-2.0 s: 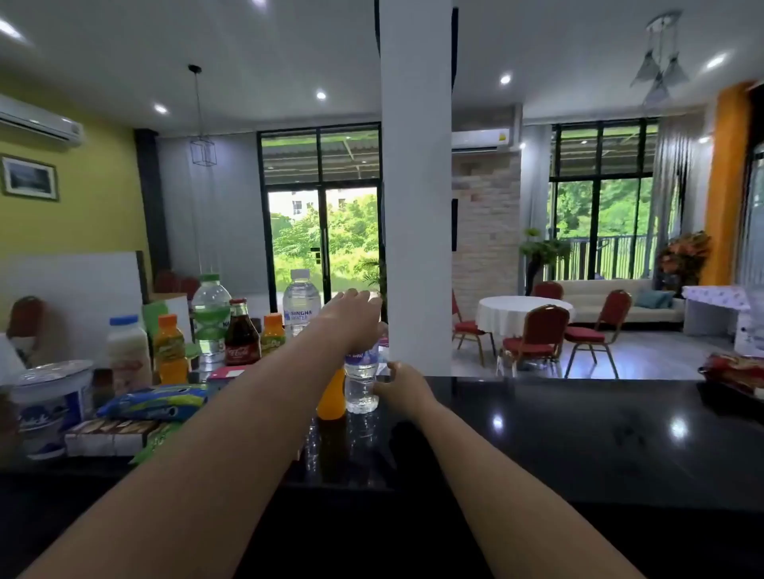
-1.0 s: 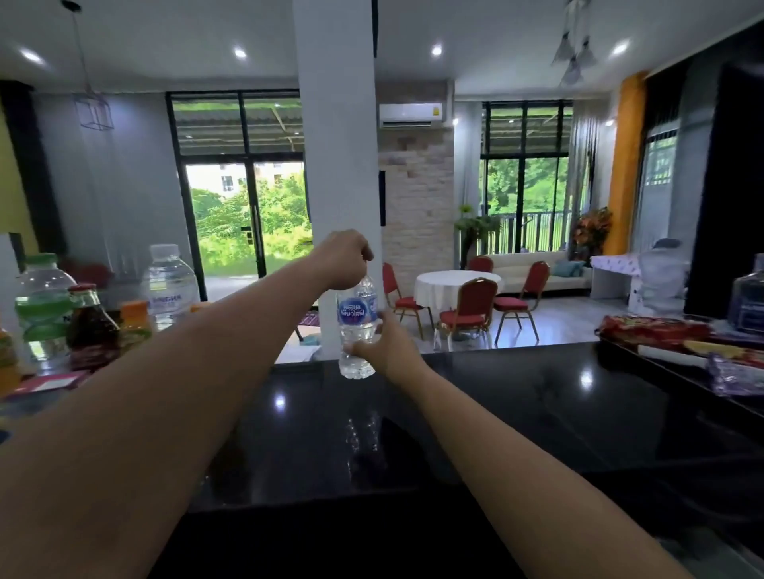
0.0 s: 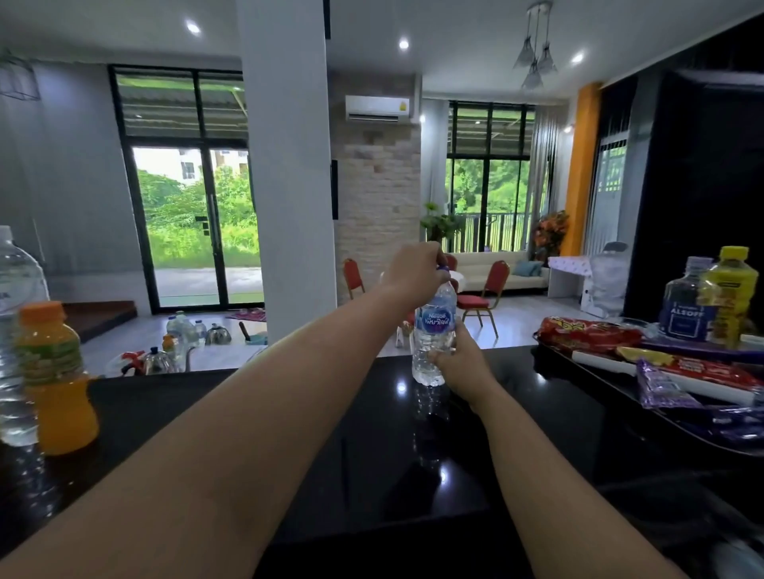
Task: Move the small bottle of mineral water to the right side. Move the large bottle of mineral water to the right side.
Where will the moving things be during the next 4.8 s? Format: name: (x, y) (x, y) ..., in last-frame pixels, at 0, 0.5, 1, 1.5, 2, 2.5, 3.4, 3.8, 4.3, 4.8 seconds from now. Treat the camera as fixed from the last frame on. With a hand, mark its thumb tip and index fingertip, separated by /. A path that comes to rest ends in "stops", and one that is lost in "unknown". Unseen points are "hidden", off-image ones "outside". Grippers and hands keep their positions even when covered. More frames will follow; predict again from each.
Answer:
small water bottle with blue cap: (433, 331) (431, 328) (432, 315) (429, 331) stops
tall water bottle with white cap: (14, 334) (14, 334) (14, 334) (14, 334) (14, 334) (1, 300) (283, 279) (357, 324) (363, 318) (388, 308)
left hand: (448, 272)/(441, 264) (432, 277)/(436, 260) (253, 291)/(257, 261) outside outside outside/(6, 197) (273, 162)/(279, 152) (356, 227)/(359, 219) (359, 222)/(365, 225) (384, 225)/(387, 215)
right hand: (431, 356)/(443, 315) (431, 360)/(434, 323) (392, 356)/(398, 330) (97, 318)/(160, 278) outside/(46, 289) outside/(35, 278) (263, 240)/(282, 231) (344, 287)/(358, 269) (345, 367)/(380, 333) (376, 351)/(409, 319)

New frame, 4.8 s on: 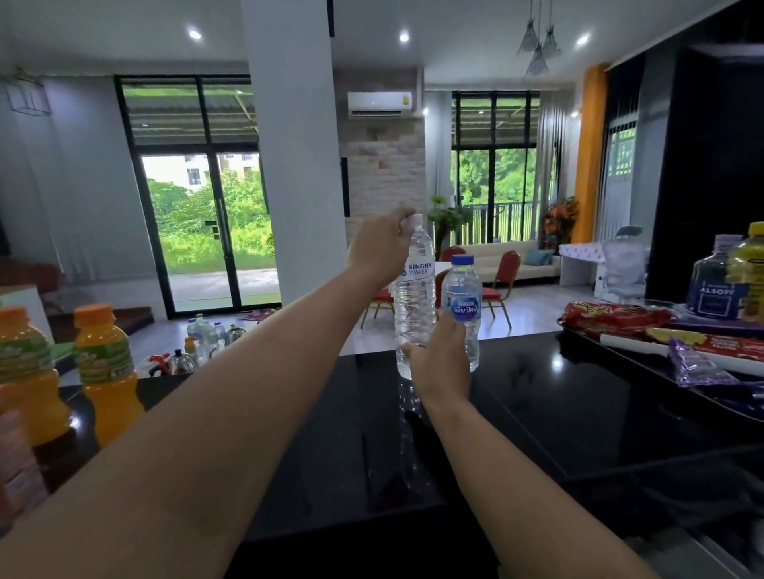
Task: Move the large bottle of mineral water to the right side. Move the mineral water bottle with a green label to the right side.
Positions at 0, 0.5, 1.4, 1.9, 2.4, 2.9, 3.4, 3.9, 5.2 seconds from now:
water bottle with green label: outside outside outside outside outside outside outside (133, 199) (372, 307)
left hand: (410, 217)/(411, 206) (410, 236)/(409, 207) outside outside outside outside outside (152, 183)/(137, 158) (384, 323)/(364, 286)
right hand: (406, 341)/(437, 309) (410, 342)/(437, 314) (128, 284)/(180, 245) outside outside outside outside (44, 33)/(110, 30) (358, 235)/(359, 223)

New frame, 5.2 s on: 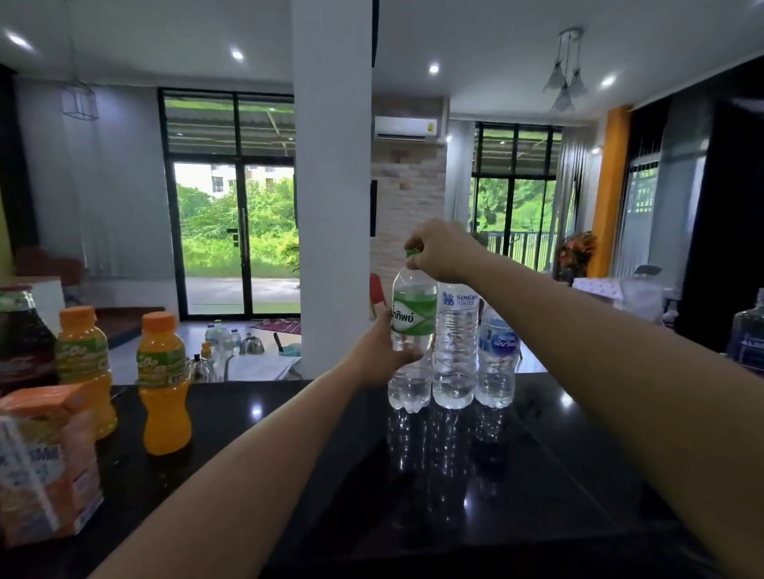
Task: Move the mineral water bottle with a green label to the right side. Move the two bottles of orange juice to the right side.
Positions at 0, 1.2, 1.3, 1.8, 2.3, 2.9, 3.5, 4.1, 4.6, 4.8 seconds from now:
orange juice bottle: (164, 384) (164, 384) (164, 384) (164, 384) (153, 385) (173, 382) (343, 353) (376, 359) stops
orange juice bottle: (85, 370) (85, 370) (85, 370) (80, 365) (76, 359) (110, 349) (281, 362) (338, 359) stops
left hand: (425, 351)/(405, 312) (391, 345)/(378, 306) (367, 338)/(361, 299) (150, 301)/(161, 266) (64, 318)/(81, 296) (119, 318)/(128, 299) (286, 311)/(286, 288) (342, 308)/(340, 292) (346, 312)/(345, 295) (340, 322)/(345, 296)
right hand: (407, 263)/(407, 252) (405, 259)/(415, 266) (401, 262)/(409, 269) (259, 284)/(284, 261) (112, 338)/(160, 327) (154, 334)/(187, 319) (333, 307)/(341, 289) (369, 312)/(371, 306) (364, 312)/(374, 308) (369, 307)/(378, 309)

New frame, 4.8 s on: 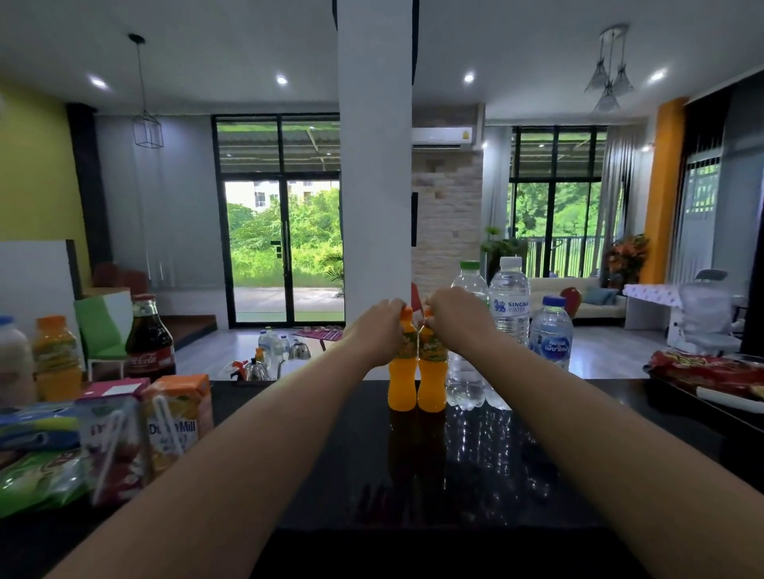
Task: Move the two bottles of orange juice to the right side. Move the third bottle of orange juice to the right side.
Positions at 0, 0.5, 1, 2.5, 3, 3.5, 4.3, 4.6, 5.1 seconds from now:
orange juice bottle: (57, 359) (57, 359) (57, 359) outside (206, 268) (348, 363) (371, 359) (370, 359) (359, 356)
left hand: (401, 326)/(404, 303) (313, 350)/(305, 314) (18, 342)/(20, 304) outside/(5, 185) (185, 177)/(205, 163) (344, 304)/(349, 293) (371, 311)/(380, 302) (367, 312)/(379, 301) (277, 328)/(283, 296)
right hand: (426, 313)/(434, 315) (379, 328)/(395, 318) (134, 317)/(171, 296) outside (184, 265)/(229, 229) (337, 357)/(354, 336) (371, 377)/(383, 363) (377, 379)/(384, 363) (334, 368)/(342, 341)

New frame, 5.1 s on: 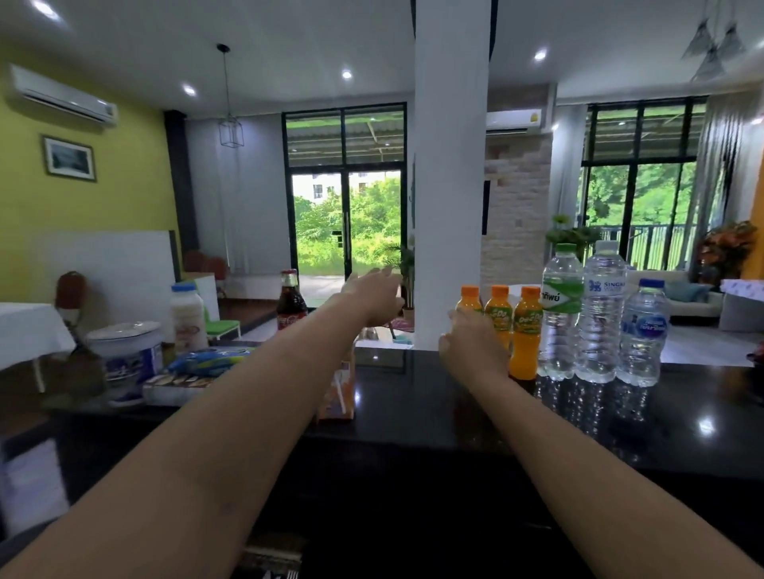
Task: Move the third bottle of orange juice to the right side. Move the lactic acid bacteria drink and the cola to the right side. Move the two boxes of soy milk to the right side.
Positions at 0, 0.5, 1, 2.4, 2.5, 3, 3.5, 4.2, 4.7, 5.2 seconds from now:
white yogurt drink bottle with blue cap: (187, 319) (187, 322) (187, 325) (373, 303) (386, 313) (399, 333) (405, 330) (396, 329) stops
Coca-Cola bottle: (291, 306) (291, 306) (291, 316) (438, 313) (440, 320) (439, 329) (439, 326) (436, 324) (431, 316) (431, 316)
pink drink carton: (289, 369) (289, 369) (289, 369) (289, 369) (289, 369) (289, 369) (289, 369) (289, 369) (288, 378) (306, 368)
orange Dutch Mill carton: (339, 392) (339, 392) (339, 392) (339, 392) (339, 392) (339, 392) (339, 392) (339, 392) (336, 375) (349, 370)
left hand: (400, 298)/(400, 273) (238, 267)/(233, 242) (184, 289)/(177, 273) (381, 270)/(376, 255) (396, 279)/(390, 266) (407, 303)/(404, 288) (408, 307)/(410, 282) (365, 297)/(364, 276) (294, 350)/(301, 324) (301, 343)/(315, 328)
right hand: (447, 333)/(451, 312) (335, 271)/(347, 274) (274, 289)/(306, 266) (422, 272)/(438, 256) (426, 279)/(440, 262) (428, 294)/(438, 280) (434, 292)/(437, 277) (428, 284)/(429, 275) (336, 355)/(340, 315) (343, 348)/(344, 334)

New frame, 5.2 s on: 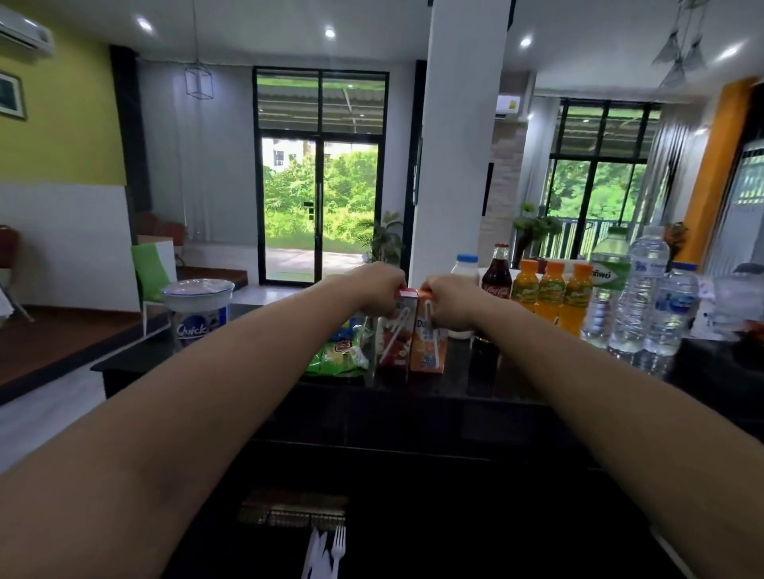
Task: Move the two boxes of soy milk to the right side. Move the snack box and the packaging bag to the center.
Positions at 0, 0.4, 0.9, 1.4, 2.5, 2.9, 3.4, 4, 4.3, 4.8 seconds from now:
pink drink carton: (395, 331) (394, 312) (406, 307) stops
orange Dutch Mill carton: (430, 334) (424, 317) (431, 310) stops
blue Oreo pack: (252, 331) (252, 331) hidden hidden (304, 323) (316, 319) (336, 313) (339, 307) (344, 306) (347, 308)
brown snack box: hidden hidden hidden hidden (295, 351) (303, 346) (323, 335) (329, 332) stops
green snack bag: (338, 357) (338, 357) (338, 357) (338, 357) (317, 352) (327, 346) (348, 334) (353, 332) stops
left hand: (391, 307)/(399, 293) (392, 287)/(395, 282) (400, 283)/(407, 279) (404, 286)/(412, 270) (265, 360)/(277, 323) (274, 352)/(291, 321) (304, 340)/(316, 313) (320, 328)/(319, 303) (325, 333)/(322, 302) (319, 337)/(317, 303)
right hand: (429, 313)/(424, 299) (423, 294)/(422, 287) (433, 289)/(436, 282) (438, 285)/(441, 280) (289, 373)/(326, 308) (299, 366)/(330, 305) (325, 345)/(353, 298) (350, 306)/(365, 294) (355, 307)/(373, 293) (363, 313)/(374, 299)

